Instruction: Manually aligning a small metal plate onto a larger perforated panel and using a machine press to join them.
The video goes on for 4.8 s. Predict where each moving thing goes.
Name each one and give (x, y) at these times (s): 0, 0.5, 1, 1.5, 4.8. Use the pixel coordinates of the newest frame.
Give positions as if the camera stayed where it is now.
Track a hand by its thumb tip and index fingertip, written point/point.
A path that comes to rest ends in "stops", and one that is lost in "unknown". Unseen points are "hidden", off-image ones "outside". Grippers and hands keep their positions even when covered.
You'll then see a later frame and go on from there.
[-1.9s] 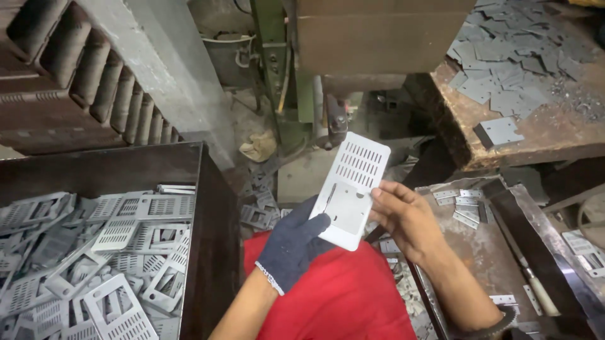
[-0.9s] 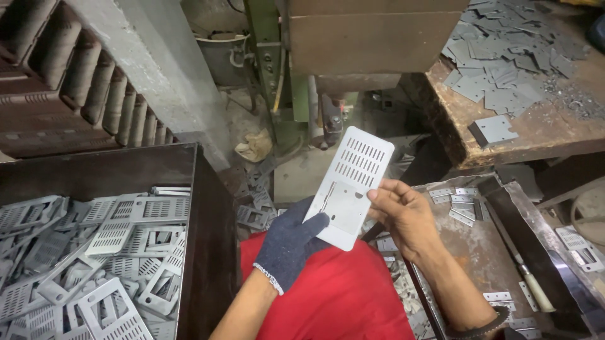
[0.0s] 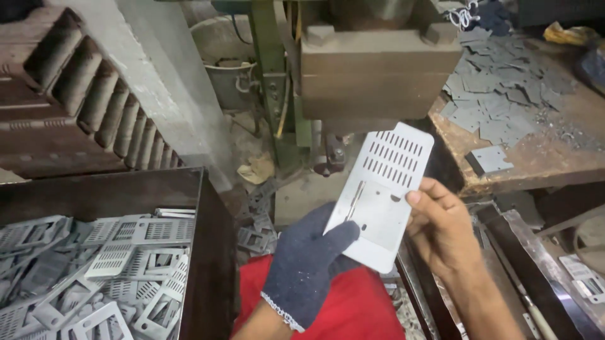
perforated metal panel with hinged plate: (380, 195) (345, 171) (346, 178) (351, 173) hidden
left hand: (350, 226)/(359, 205) (326, 182)/(333, 169) (335, 198)/(325, 166) (339, 188)/(326, 153) (127, 240)/(127, 235)
right hand: (411, 194)/(406, 181) (380, 142)/(378, 140) (387, 146)/(384, 142) (387, 132)/(384, 129) unknown

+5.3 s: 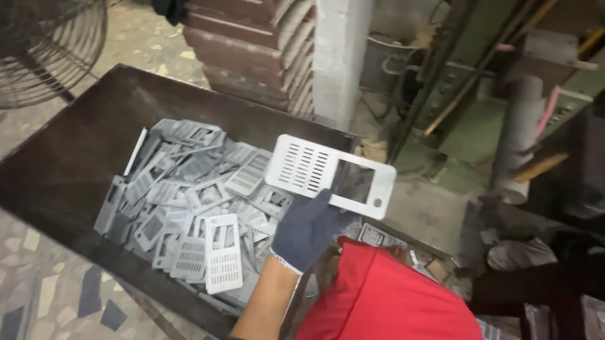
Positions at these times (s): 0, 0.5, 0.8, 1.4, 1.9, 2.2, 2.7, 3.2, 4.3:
perforated metal panel: (330, 177) (436, 204) (479, 231) (496, 240) (490, 228) (494, 216) (490, 215) (493, 214) (509, 205)
small metal hinge: hidden hidden (555, 272) (508, 269) (506, 258) (513, 245) (511, 245) (513, 247) (544, 238)
left hand: (327, 193)/(332, 168) (431, 226)/(437, 198) (470, 258)/(475, 251) (481, 267)/(488, 258) (477, 249)/(482, 234) (480, 235)/(484, 220) (475, 232)/(477, 219) (481, 229)/(479, 218) (489, 224)/(497, 216)

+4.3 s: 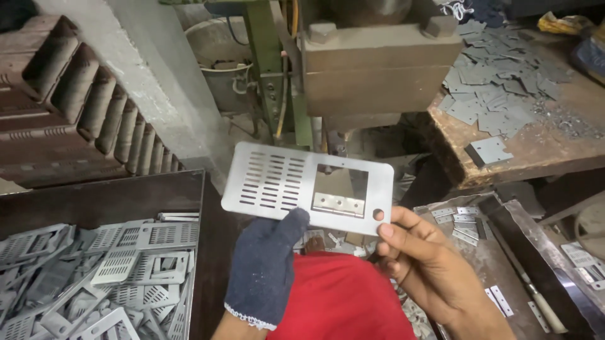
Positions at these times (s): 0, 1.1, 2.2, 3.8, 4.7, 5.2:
perforated metal panel: (309, 189) (306, 134) (300, 131) (317, 261) (350, 225) (352, 217)
small metal hinge: (338, 204) hidden hidden (302, 279) (328, 238) (329, 230)
small square metal plate: hidden hidden (495, 150) (399, 176) (349, 246) (350, 239)
left hand: (297, 215)/(305, 202) (291, 162)/(290, 135) (268, 138)/(274, 128) (291, 301)/(300, 290) (322, 258)/(329, 239) (325, 253)/(333, 243)
right hand: (389, 229)/(382, 221) (392, 153)/(392, 151) (382, 154)/(381, 154) (405, 205)/(421, 169) (374, 230)/(370, 218) (376, 224)/(373, 215)

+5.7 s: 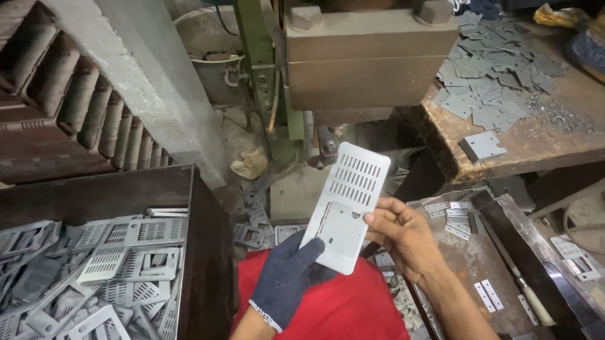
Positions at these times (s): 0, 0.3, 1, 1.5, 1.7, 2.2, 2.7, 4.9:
perforated metal panel: (345, 207) (346, 206) (357, 162) (339, 170) (341, 170) (341, 163) (343, 152) hidden
perforated metal panel: (96, 327) (96, 327) (96, 327) (96, 327) (96, 327) (96, 327) (96, 327) (135, 273)
small metal hinge: (322, 220) (323, 219) (330, 159) (318, 161) (321, 160) hidden hidden hidden
small square metal plate: (342, 229) (343, 227) (356, 169) (347, 167) (350, 165) (350, 157) (352, 143) hidden
left hand: (317, 242)/(326, 235) (317, 241)/(325, 232) (325, 188)/(342, 180) (313, 178)/(320, 173) (319, 177)/(326, 165) (318, 165)/(321, 150) (317, 168)/(318, 150) (152, 247)/(150, 244)
right hand: (370, 216)/(368, 205) (370, 216)/(367, 205) (392, 152)/(386, 140) (381, 143)/(389, 147) (384, 143)/(376, 138) (387, 129)/(385, 126) (389, 129)/(387, 125) (350, 218)/(344, 216)

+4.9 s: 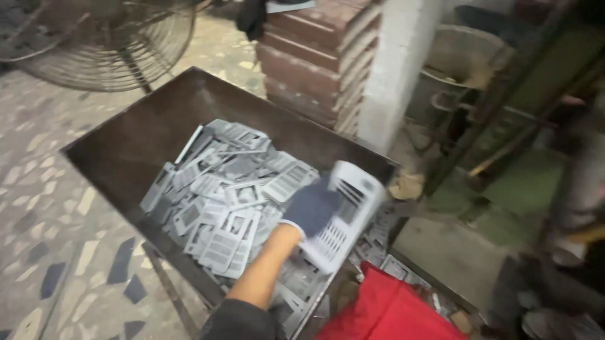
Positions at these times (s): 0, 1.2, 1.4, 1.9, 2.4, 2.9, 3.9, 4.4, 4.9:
perforated metal panel: (342, 217) (557, 311) (590, 326) outside outside (599, 332) outside outside outside
small metal hinge: hidden hidden outside outside outside outside (554, 310) (566, 310) (590, 313)
left hand: (334, 202)/(334, 199) (473, 285)/(476, 265) (489, 311)/(502, 300) (508, 331)/(517, 331) (509, 320)/(524, 327) (506, 319)/(519, 320) (502, 285)/(508, 275) (508, 287)/(513, 277) (524, 284)/(533, 264)
right hand: (519, 320)/(506, 311) outside outside outside outside outside outside outside outside

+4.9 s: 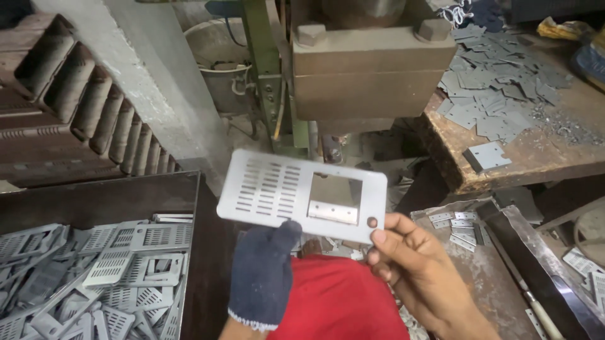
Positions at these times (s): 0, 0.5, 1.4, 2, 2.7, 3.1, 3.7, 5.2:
perforated metal panel: (302, 195) (316, 143) (321, 150) (322, 149) (291, 139) (279, 240) (286, 276) (358, 209)
small metal hinge: (334, 212) (341, 148) hidden hidden hidden hidden (272, 292) (334, 215)
small square metal plate: (488, 155) (488, 155) (488, 155) (488, 155) (488, 155) (486, 155) (411, 162) (354, 227)
left hand: (291, 224)/(292, 203) (304, 151)/(307, 149) (292, 170)/(299, 143) (292, 155)/(284, 142) (286, 156)/(277, 138) (252, 195)/(252, 179) (267, 296)/(274, 281) (326, 230)/(334, 217)
right hand: (379, 236)/(372, 230) (387, 161)/(384, 163) (398, 163)/(398, 169) (403, 167)/(399, 169) (427, 166)/(424, 166) (473, 165)/(514, 152) (410, 186)/(434, 158) (378, 217)/(377, 207)

